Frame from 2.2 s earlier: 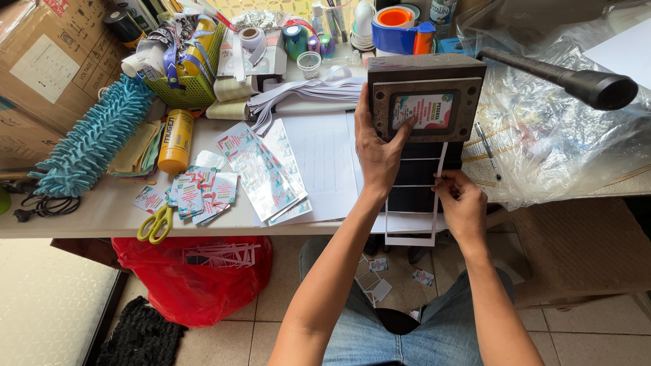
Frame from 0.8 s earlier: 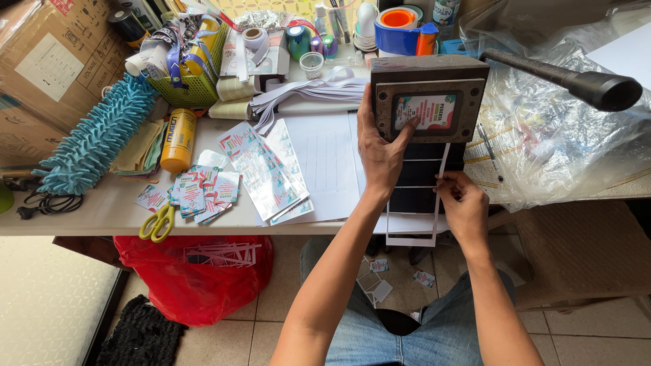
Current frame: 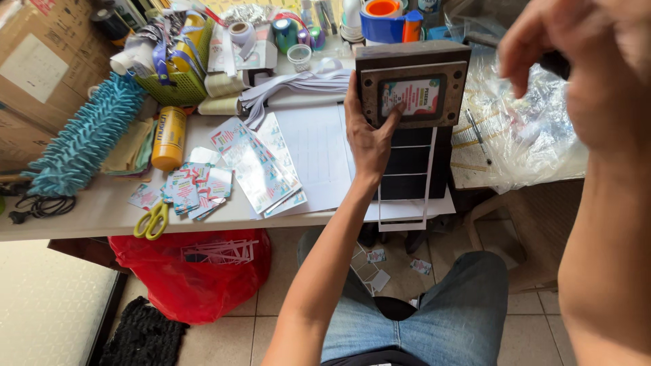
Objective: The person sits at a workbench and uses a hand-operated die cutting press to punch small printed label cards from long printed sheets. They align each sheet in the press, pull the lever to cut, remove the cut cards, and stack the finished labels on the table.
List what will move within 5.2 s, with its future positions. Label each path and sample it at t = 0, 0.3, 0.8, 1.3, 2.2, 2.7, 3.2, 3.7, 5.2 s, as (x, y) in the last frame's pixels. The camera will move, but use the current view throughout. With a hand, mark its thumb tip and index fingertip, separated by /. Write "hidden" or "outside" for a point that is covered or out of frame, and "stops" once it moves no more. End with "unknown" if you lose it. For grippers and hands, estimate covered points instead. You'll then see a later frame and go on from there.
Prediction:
black press lever handle: (544, 59) (462, 191) (454, 189) (538, 32) hidden hidden hidden hidden hidden
white ladder-shaped sheet offcut: (406, 174) (407, 169) (408, 165) (407, 168) (412, 159) (426, 226) (266, 334) (270, 323) (212, 259)
small printed label card: (411, 98) (413, 98) (415, 89) (415, 92) (423, 95) (526, 231) (334, 235) (175, 180) (175, 180)
left hand: (403, 106)/(353, 72) (399, 105)/(350, 69) (405, 100)/(355, 65) (403, 100)/(357, 66) (384, 180)/(379, 175) (384, 258)/(389, 251) (259, 352)/(263, 344) (267, 338)/(269, 333) (342, 272)/(341, 263)
right hand: (586, 25)/(540, 74) (425, 262)/(424, 257) (414, 251)/(428, 257) (545, 87)/(542, 80) (436, 112)/(456, 91) (510, 227)/(511, 225) (344, 236)/(340, 216) (299, 262)/(291, 258) (447, 315)/(440, 310)

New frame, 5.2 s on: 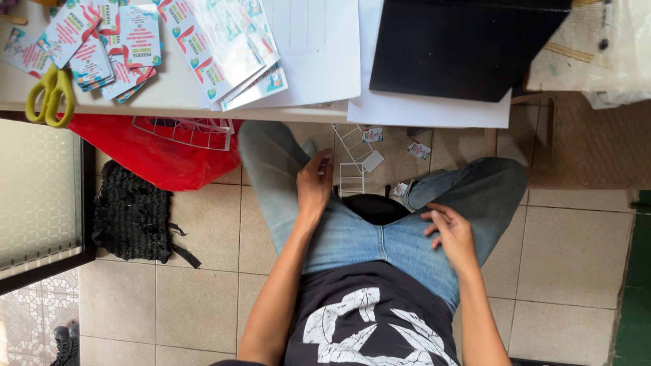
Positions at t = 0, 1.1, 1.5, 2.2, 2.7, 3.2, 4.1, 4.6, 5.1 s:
long printed label sheet: (212, 43) (212, 43) (212, 43) outside (269, 189) (318, 218) hidden outside outside
left hand: (329, 162)/(328, 151) (350, 161)/(354, 149) (287, 89)/(269, 64) (219, 87)/(232, 58) (49, 213)/(37, 223) (224, 196)/(210, 148) unknown
right hand: (436, 214)/(430, 207) (430, 165)/(424, 158) (408, 124)/(396, 113) (390, 145)/(377, 137) (431, 149)/(381, 128) (400, 255)/(378, 239) outside outside outside

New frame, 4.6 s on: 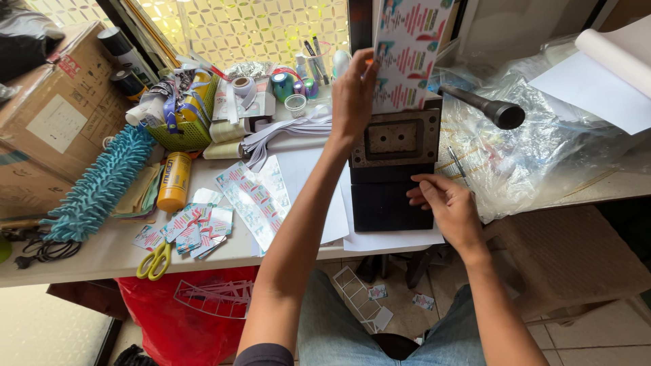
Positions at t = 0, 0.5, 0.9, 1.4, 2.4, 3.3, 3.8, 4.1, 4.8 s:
long printed label sheet: (409, 49) (399, 66) (399, 69) (412, 71) (405, 72) (398, 78) stops
left hand: (377, 63)/(379, 52) (373, 100)/(373, 89) (371, 101)/(366, 71) (385, 92)/(380, 71) (379, 87)/(379, 73) (377, 105)/(376, 82) stops
right hand: (421, 183)/(414, 177) (391, 181)/(410, 145) (387, 180)/(401, 146) (385, 178)/(400, 147) (373, 176)/(386, 146) (381, 189)/(402, 151) stops

